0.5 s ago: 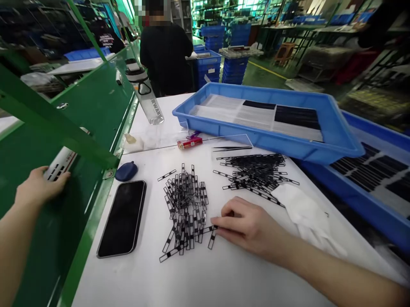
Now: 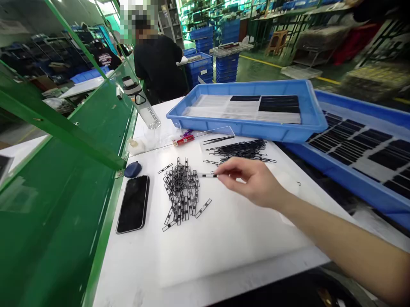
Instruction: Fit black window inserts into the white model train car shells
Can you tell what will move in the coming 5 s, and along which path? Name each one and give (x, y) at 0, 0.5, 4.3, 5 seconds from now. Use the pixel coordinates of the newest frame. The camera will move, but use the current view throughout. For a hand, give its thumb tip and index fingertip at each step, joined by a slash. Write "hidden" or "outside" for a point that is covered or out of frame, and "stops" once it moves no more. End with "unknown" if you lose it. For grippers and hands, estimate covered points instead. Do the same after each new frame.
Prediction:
white model train car shell with red stripe: (112, 195) (184, 262) (233, 236) (237, 237)
short black window insert: (208, 176) (272, 236) (279, 248) (204, 254)
right hand: (220, 179)/(215, 176) (301, 235)/(306, 237) (274, 255)/(270, 217) (221, 255)/(217, 256)

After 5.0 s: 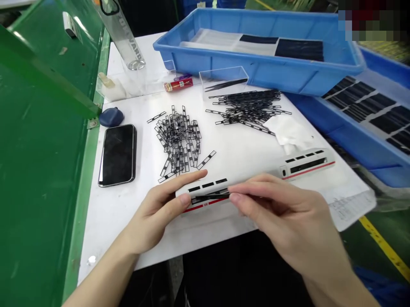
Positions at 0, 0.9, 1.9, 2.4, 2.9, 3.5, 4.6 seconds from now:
white model train car shell with red stripe: (256, 176) (246, 179) (255, 182) (295, 169) (297, 146) (270, 132) (262, 128)
short black window insert: (211, 196) hidden (213, 199) (226, 206) (229, 214) (220, 204) (222, 202)
left hand: (194, 193)/(206, 172) (197, 192)/(210, 176) (212, 205)/(214, 180) (211, 215)/(206, 185) (224, 225)/(223, 195) (221, 211)/(216, 184) (218, 218)/(214, 184)

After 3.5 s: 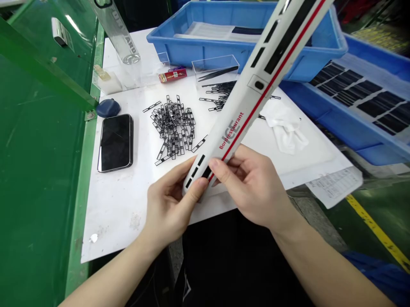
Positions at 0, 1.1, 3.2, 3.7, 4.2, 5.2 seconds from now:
white model train car shell with red stripe: (247, 102) (238, 96) (258, 167) (203, 179) (197, 181) (185, 183)
long black window frame insert: hidden hidden hidden hidden (225, 99) (237, 40)
left hand: (209, 180)/(205, 158) (207, 187)/(201, 155) (193, 147)/(212, 151) (146, 224)/(162, 175) unknown
right hand: (204, 168)/(204, 162) (201, 176)/(201, 146) (346, 163)/(311, 160) (315, 165)/(296, 170) (227, 105)/(225, 105) (253, 66)/(251, 66)

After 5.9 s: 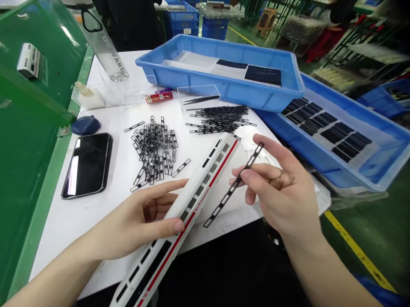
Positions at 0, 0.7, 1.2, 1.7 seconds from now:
white model train car shell with red stripe: (181, 217) (185, 216) (190, 208) (187, 212)
long black window frame insert: (234, 185) (215, 181) (213, 181) (207, 178)
left hand: (188, 223)/(198, 179) (192, 227)/(201, 184) (192, 218)/(193, 182) (194, 211)/(189, 184)
right hand: (239, 173)/(254, 137) (216, 169)/(228, 138) (215, 175)/(246, 135) (204, 176)/(206, 167)

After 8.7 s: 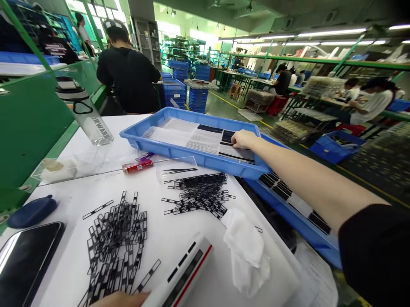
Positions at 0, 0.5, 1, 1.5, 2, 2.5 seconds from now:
long solid black window strip: (236, 145) (227, 149) (229, 136) outside outside hidden
right hand: (227, 145)/(228, 142) (226, 148)/(227, 147) (228, 139)/(230, 140) outside outside unknown

